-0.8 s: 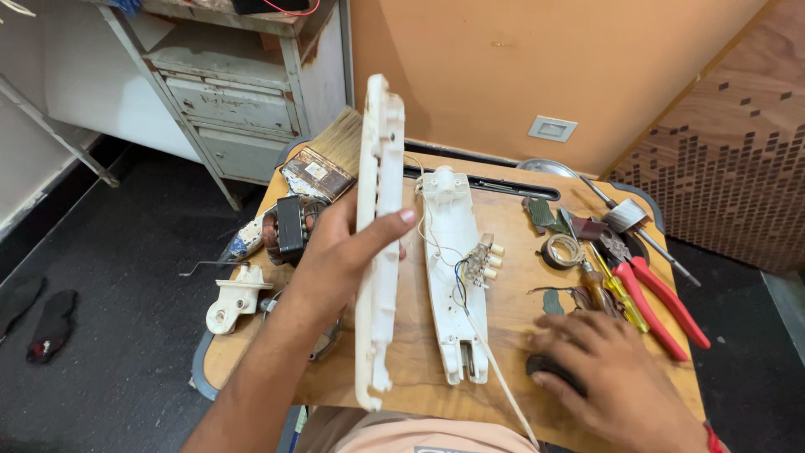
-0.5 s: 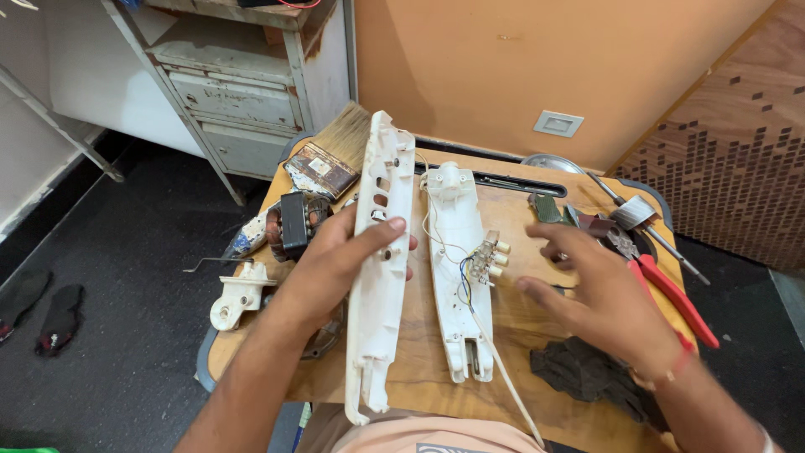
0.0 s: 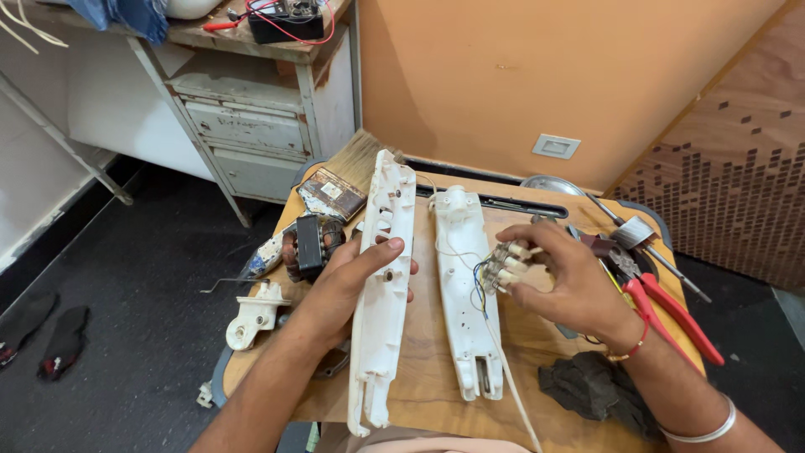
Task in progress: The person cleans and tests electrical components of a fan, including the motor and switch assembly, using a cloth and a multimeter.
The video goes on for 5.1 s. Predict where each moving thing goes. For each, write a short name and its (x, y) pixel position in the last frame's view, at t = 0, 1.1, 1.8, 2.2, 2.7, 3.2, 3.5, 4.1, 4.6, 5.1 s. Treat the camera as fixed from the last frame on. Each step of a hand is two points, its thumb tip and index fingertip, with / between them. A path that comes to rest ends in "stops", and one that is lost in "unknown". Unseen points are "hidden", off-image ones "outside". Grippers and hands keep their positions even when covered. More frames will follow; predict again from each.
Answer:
white plastic housing half with button holes: (384, 289) (440, 281) (444, 281) (442, 285) (442, 280) (451, 279) (449, 280) (448, 282) (450, 273) (455, 261)
push-button switch assembly with wires: (506, 266) (462, 235) (454, 243) stops
left hand: (394, 242)/(406, 246) (428, 232)/(474, 245) (418, 234)/(461, 220) (419, 237)/(450, 225) (457, 261)/(450, 210) (458, 259)/(452, 207) (455, 259)/(447, 207) (451, 263)/(439, 212) (455, 272)/(433, 215) (457, 293)/(417, 217)
right hand: (516, 288)/(504, 241) (459, 253)/(466, 209) (463, 228)/(474, 208) (454, 227)/(467, 215) (461, 238)/(480, 186) (458, 235)/(454, 183) (455, 238)/(452, 190) (455, 253)/(455, 199) (460, 247)/(469, 192) (464, 251)/(480, 184)

